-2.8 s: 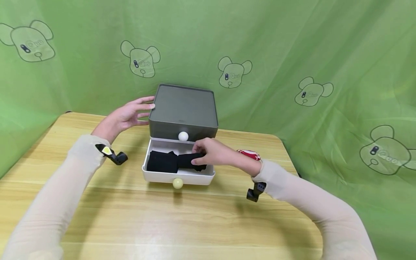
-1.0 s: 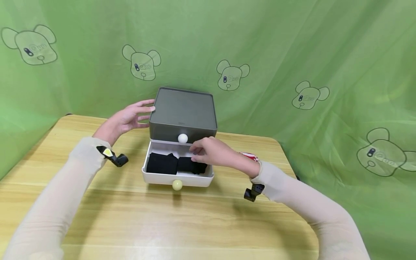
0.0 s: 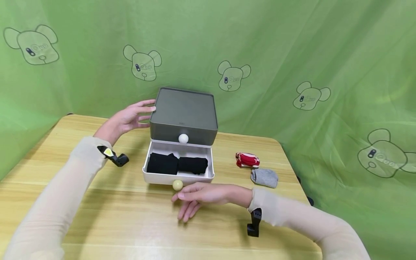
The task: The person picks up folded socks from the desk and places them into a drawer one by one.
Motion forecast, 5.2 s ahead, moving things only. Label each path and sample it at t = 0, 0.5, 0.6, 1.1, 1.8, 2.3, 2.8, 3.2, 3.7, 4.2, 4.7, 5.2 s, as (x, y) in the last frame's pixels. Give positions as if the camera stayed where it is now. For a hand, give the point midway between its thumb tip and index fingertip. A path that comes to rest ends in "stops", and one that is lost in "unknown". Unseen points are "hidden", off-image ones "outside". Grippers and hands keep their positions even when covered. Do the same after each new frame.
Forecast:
white drawer with yellow knob: (179, 171) (179, 170) (179, 170) (179, 165) (180, 153) (181, 149) stops
yellow drawer with gray knob: hidden hidden hidden hidden (171, 161) (171, 161) (171, 161) (171, 161) (178, 160) (178, 162) (178, 170) (178, 179)
right hand: (186, 198) (182, 188) (182, 188) (183, 183) (187, 164) (186, 157) (188, 167) (187, 168) (187, 168) (186, 170) (186, 183) (185, 199)

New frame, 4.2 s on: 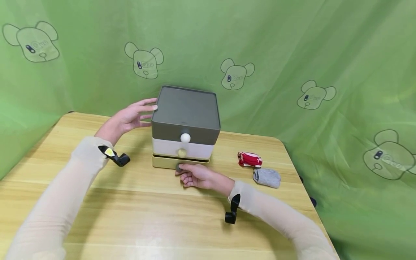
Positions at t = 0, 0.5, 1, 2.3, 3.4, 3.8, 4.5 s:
yellow drawer with gray knob: (180, 162) (180, 171) (181, 181) (182, 185) stops
right hand: (188, 170) (188, 183) (187, 199) (226, 163) (253, 157) (254, 159) (255, 153)

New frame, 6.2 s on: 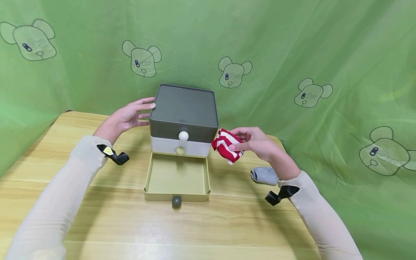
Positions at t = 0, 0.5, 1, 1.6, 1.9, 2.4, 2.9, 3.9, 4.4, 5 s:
red and white striped socks: (228, 146) (206, 157) (180, 169) (168, 175) (164, 179) stops
right hand: (238, 142) (216, 151) (191, 162) (180, 168) (176, 171) (175, 174) (175, 173) (200, 164) (251, 155) (272, 165)

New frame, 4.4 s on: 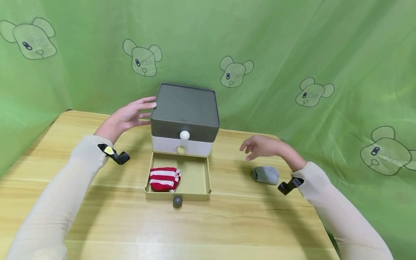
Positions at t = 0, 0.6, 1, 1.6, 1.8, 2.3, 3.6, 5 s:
folded gray socks: (265, 175) (265, 175) (266, 175) (265, 175) (264, 177) (255, 164) (211, 167) (196, 175)
right hand: (252, 155) (273, 165) (272, 171) (274, 175) (272, 175) (263, 162) (216, 164) (204, 173)

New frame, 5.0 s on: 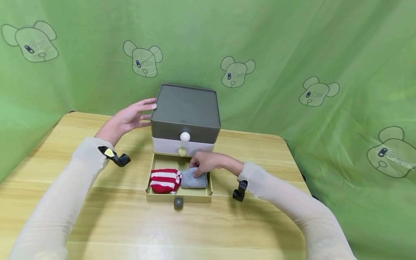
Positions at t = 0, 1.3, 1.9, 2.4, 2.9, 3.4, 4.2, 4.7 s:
yellow drawer with gray knob: (181, 187) (181, 187) (181, 187) (180, 189) (179, 185) (179, 175) (180, 163) hidden
right hand: (205, 175) (191, 184) (194, 215) (186, 207) (184, 201) (184, 187) (188, 171) unknown

